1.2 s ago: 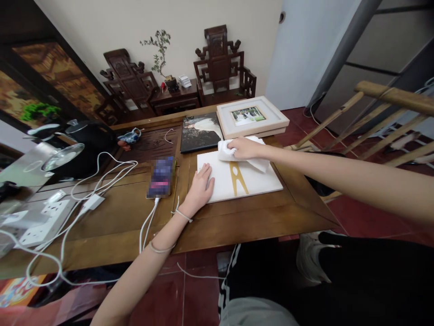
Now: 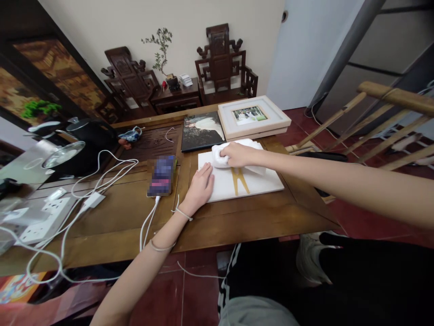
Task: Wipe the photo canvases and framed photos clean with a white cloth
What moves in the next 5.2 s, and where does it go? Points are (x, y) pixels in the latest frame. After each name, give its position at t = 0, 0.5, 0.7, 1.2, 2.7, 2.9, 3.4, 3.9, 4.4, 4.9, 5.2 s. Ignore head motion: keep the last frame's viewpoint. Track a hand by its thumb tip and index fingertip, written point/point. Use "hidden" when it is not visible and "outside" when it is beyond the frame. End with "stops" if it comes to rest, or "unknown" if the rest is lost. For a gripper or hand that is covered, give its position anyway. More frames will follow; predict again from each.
white cloth: (232, 153) (224, 177) (234, 184) (228, 154) (264, 167) (254, 148) (262, 166) (264, 165) (253, 150) (269, 184) (258, 161)
left hand: (213, 175)/(216, 167) (200, 164)/(206, 159) (208, 168)/(211, 163) (212, 177)/(215, 167) stops
right hand: (231, 161)/(226, 166) (230, 188)/(225, 197) (242, 198)/(236, 208) (225, 157)/(219, 159) (275, 167)/(270, 169) (260, 151)/(253, 152) (277, 171)/(272, 172) (278, 166)/(272, 167) (259, 156)/(255, 156) (291, 191)/(281, 195) (268, 164)/(264, 163)

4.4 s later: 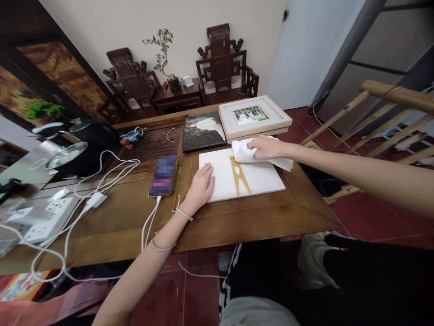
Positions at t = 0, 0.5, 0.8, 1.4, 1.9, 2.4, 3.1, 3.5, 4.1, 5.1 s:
white cloth: (254, 150) (270, 184) (259, 161) (231, 165) (242, 179) (228, 151) (232, 174) (229, 151) (232, 148) (261, 156)
left hand: (214, 177)/(216, 168) (214, 177)/(217, 168) (214, 177)/(216, 168) (214, 177)/(217, 168) (213, 178)/(217, 168) (207, 168)/(211, 161) (212, 171)/(215, 164) (215, 178)/(217, 168) stops
right hand: (260, 156)/(256, 156) (292, 191)/(282, 194) (268, 163)/(264, 163) (239, 175)/(230, 179) (250, 192)/(243, 199) (226, 162)/(220, 165) (243, 182)/(236, 188) (226, 153)/(221, 155) (236, 149)/(226, 151) (273, 157)/(267, 158)

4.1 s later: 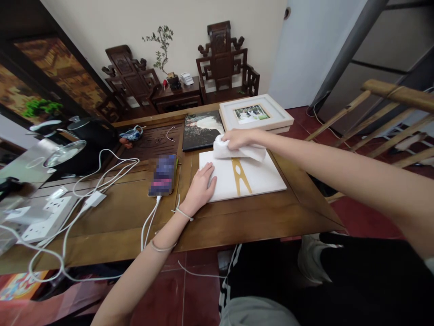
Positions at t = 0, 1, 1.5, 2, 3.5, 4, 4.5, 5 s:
white cloth: (233, 148) (262, 155) (258, 151) (272, 182) (243, 174) (225, 155) (236, 181) (230, 152)
left hand: (216, 177)/(217, 168) (215, 177)/(216, 166) (216, 178)/(216, 166) (216, 177)/(217, 166) (216, 178)/(217, 166) (206, 164)/(211, 157) (209, 166)/(213, 162) (215, 177)/(217, 166)
right hand: (237, 149)/(227, 150) (274, 156)/(268, 158) (267, 155)/(263, 157) (295, 187)/(286, 193) (254, 184)/(247, 190) (225, 169)/(218, 174) (245, 193)/(240, 202) (226, 155)/(221, 157)

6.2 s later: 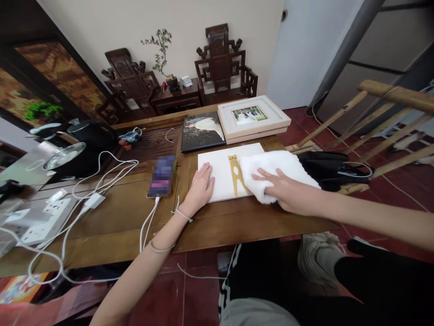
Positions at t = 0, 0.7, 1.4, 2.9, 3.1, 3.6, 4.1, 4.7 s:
white cloth: (273, 175) (254, 147) (273, 179) (239, 184) (233, 172) (215, 153) (248, 148) (274, 178)
right hand: (285, 197)/(267, 201) (261, 153)/(254, 159) (288, 198)/(278, 206) (250, 202)/(244, 211) (243, 181)/(239, 186) (211, 157)/(206, 159) (247, 149)/(240, 150) (295, 188)/(288, 195)

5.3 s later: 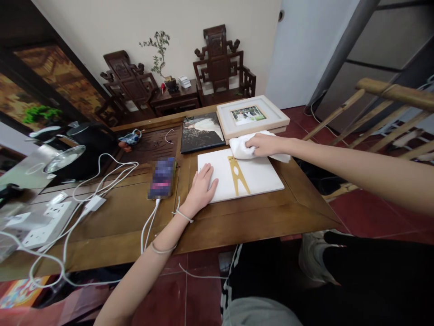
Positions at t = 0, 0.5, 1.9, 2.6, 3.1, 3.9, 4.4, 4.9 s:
white cloth: (252, 147) (263, 167) (258, 156) (264, 167) (257, 156) (272, 173) (252, 152) (247, 176)
right hand: (257, 153)/(252, 156) (278, 176)/(271, 181) (270, 165)/(264, 169) (281, 177)/(275, 180) (267, 164)/(263, 165) (290, 184)/(284, 189) (252, 157)/(247, 160) (253, 191)/(238, 195)

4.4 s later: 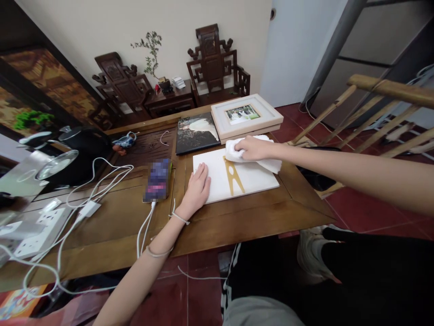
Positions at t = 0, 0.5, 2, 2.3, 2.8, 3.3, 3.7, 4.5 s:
white cloth: (245, 151) (241, 175) (240, 184) (229, 162) (221, 170) (230, 166) (218, 152) (248, 150)
left hand: (209, 178)/(209, 165) (208, 178)/(209, 166) (205, 177)/(207, 165) (205, 177)/(207, 165) (196, 166)/(197, 156) (206, 174)/(207, 164) (207, 177)/(208, 165) (207, 178)/(208, 167)
right hand: (246, 156)/(241, 159) (248, 190)/(233, 194) (245, 203)/(233, 209) (233, 174)/(223, 178) (222, 185)/(213, 192) (242, 177)/(234, 184) (214, 155)/(208, 157) (252, 157)/(247, 160)

